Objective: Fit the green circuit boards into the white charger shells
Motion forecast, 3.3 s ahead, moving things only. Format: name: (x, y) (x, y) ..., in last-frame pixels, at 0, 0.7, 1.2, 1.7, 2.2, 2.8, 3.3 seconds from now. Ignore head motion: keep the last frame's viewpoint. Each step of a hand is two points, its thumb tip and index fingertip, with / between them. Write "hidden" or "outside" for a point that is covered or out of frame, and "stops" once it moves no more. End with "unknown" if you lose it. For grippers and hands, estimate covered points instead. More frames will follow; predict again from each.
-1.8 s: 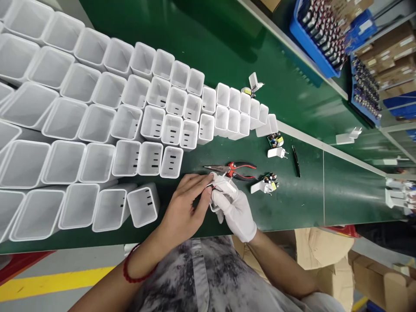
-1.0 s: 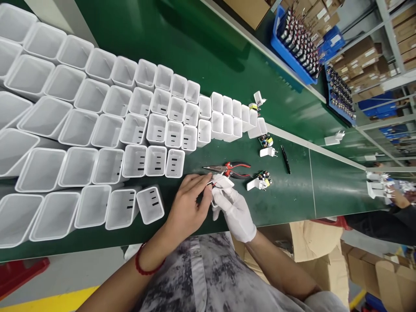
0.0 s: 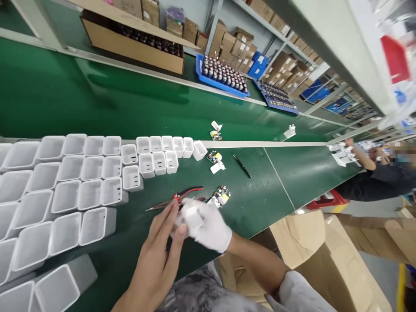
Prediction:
white charger shell with board and plug cap: (191, 217) (222, 157) (211, 119) (255, 139) stops
white charger shell: (199, 150) (199, 150) (199, 150) (199, 150) (204, 164) (160, 244) (165, 241)
green circuit board with plug cap: (216, 134) (216, 134) (216, 134) (224, 136) (237, 138) (196, 205) (177, 235)
left hand: (176, 231)/(180, 206) (184, 214)/(186, 203) (180, 217)/(185, 205) (197, 165)/(202, 155) (207, 170)/(207, 171) (165, 257)/(139, 229) (156, 256)/(154, 224)
right hand: (184, 214)/(182, 211) (228, 148)/(220, 145) (213, 121)/(220, 117) unknown

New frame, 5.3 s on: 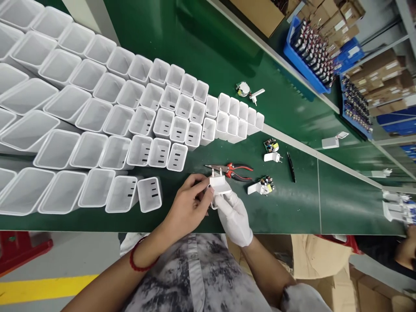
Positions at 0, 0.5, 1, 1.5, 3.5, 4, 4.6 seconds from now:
white charger shell: (217, 196) (214, 191) (219, 192) (278, 178) (319, 134) stops
green circuit board with plug cap: (218, 193) (215, 190) (221, 189) (281, 171) (323, 132) stops
white charger shell: (242, 129) (242, 129) (242, 129) (242, 129) (248, 159) (206, 189) (212, 201)
green circuit board with plug cap: (243, 89) (243, 89) (243, 89) (243, 89) hidden (245, 179) (233, 186)
left hand: (214, 189)/(218, 186) (212, 189)/(218, 179) (212, 189)/(218, 184) (234, 191)/(236, 170) (246, 170)/(251, 172) (209, 203)/(206, 177) (214, 211)/(204, 205)

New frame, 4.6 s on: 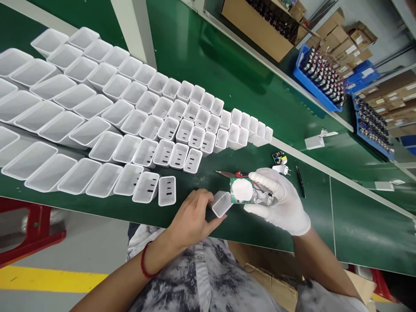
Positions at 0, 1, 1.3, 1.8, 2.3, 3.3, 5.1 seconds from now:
white charger shell: (221, 204) (223, 196) (222, 194) (221, 193) (223, 193) (228, 192) (226, 189)
green circuit board with plug cap: (242, 190) (232, 194) (229, 191) (226, 191) (225, 192) (230, 189) (226, 185)
left hand: (222, 214)/(213, 206) (220, 203)/(225, 182) (218, 203)/(224, 183) (216, 203)/(225, 182) (216, 204)/(224, 183) (222, 187)/(229, 183) (221, 187)/(230, 184)
right hand: (244, 205)/(249, 175) (230, 205)/(236, 194) (228, 201)/(237, 195) (232, 200)/(234, 196) (237, 206)/(240, 186) (223, 194)/(220, 183) unknown

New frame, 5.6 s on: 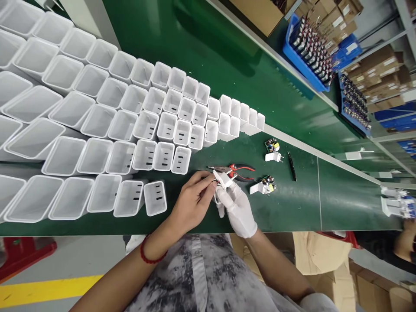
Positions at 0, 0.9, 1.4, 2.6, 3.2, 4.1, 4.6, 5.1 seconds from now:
white charger shell: (220, 192) (340, 151) (329, 133) (316, 141) stops
green circuit board with plug cap: (221, 188) (328, 145) (321, 130) (320, 138) stops
white charger shell: (261, 122) (261, 122) (261, 122) (259, 155) (212, 198) (211, 205) (213, 193) (214, 192)
green circuit board with plug cap: hidden hidden outside outside (183, 52) (273, 176) (236, 199) (222, 191)
left hand: (215, 183)/(224, 178) (229, 206)/(239, 195) (234, 201)/(237, 192) (217, 209)/(225, 182) (200, 206)/(206, 180) (217, 209)/(210, 195) (215, 203)/(214, 179) (217, 200)/(216, 177)
right hand: (218, 188)/(214, 177) (312, 150)/(290, 135) (310, 135)/(290, 125) (253, 159)/(247, 132) (186, 50)/(203, 60) (260, 188)/(265, 158) (236, 205)/(236, 190) (226, 195)/(233, 192)

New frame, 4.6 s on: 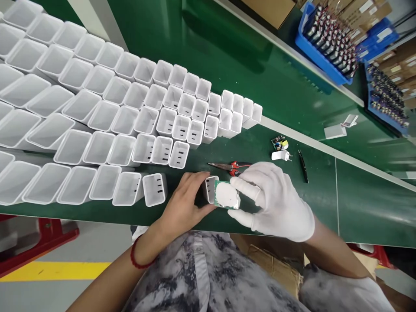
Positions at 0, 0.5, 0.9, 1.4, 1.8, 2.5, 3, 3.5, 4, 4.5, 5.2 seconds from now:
white charger shell: (211, 190) (211, 188) (209, 189) (208, 189) (212, 187) (214, 189) (215, 187) (217, 189) (215, 187) (243, 184) (261, 177)
green circuit board with plug cap: (226, 194) (214, 185) (210, 184) (210, 184) (211, 184) (214, 184) (215, 183) (217, 184) (216, 183) (247, 175) (264, 168)
left hand: (213, 200)/(212, 175) (215, 197)/(214, 173) (211, 194)/(213, 173) (211, 193)/(214, 174) (206, 187)/(213, 172) (208, 181)/(214, 170) (207, 180)/(214, 170) (207, 180)/(214, 171) (208, 179)/(214, 173) (207, 195)/(219, 176) (230, 193)/(235, 186)
right hand: (233, 203)/(233, 186) (223, 192)/(230, 189) (224, 186)/(227, 189) (207, 200)/(205, 181) (214, 197)/(214, 176) (213, 186)/(211, 172) (212, 181)/(209, 173) (213, 184)/(211, 171) (213, 182)/(210, 172) (251, 178)/(234, 164) (276, 166)/(255, 158)

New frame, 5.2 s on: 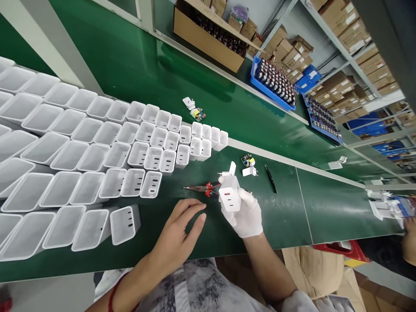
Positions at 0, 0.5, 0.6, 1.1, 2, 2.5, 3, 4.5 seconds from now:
white charger shell: (229, 196) (252, 135) (253, 128) (256, 130) (268, 138) stops
green circuit board with plug cap: (230, 187) (257, 132) (257, 124) (260, 128) (269, 139) stops
white charger shell: (205, 148) (205, 148) (205, 148) (205, 147) (189, 213) stops
green circuit board with plug cap: (198, 114) (198, 114) (198, 114) (198, 114) (247, 137) (189, 212) (186, 208) (187, 213)
left hand: (202, 216)/(207, 208) (197, 204)/(205, 192) (196, 196)/(203, 182) (198, 165)/(203, 153) (185, 224)/(187, 202) (187, 220)/(186, 196) (186, 220)/(187, 197) (185, 220)/(183, 198)
right hand: (238, 185)/(222, 179) (252, 135)/(255, 127) (253, 128)/(256, 122) (242, 122)/(243, 119) (253, 137)/(247, 126) (195, 226)/(198, 193) (194, 224)/(194, 196) (179, 230)/(197, 190)

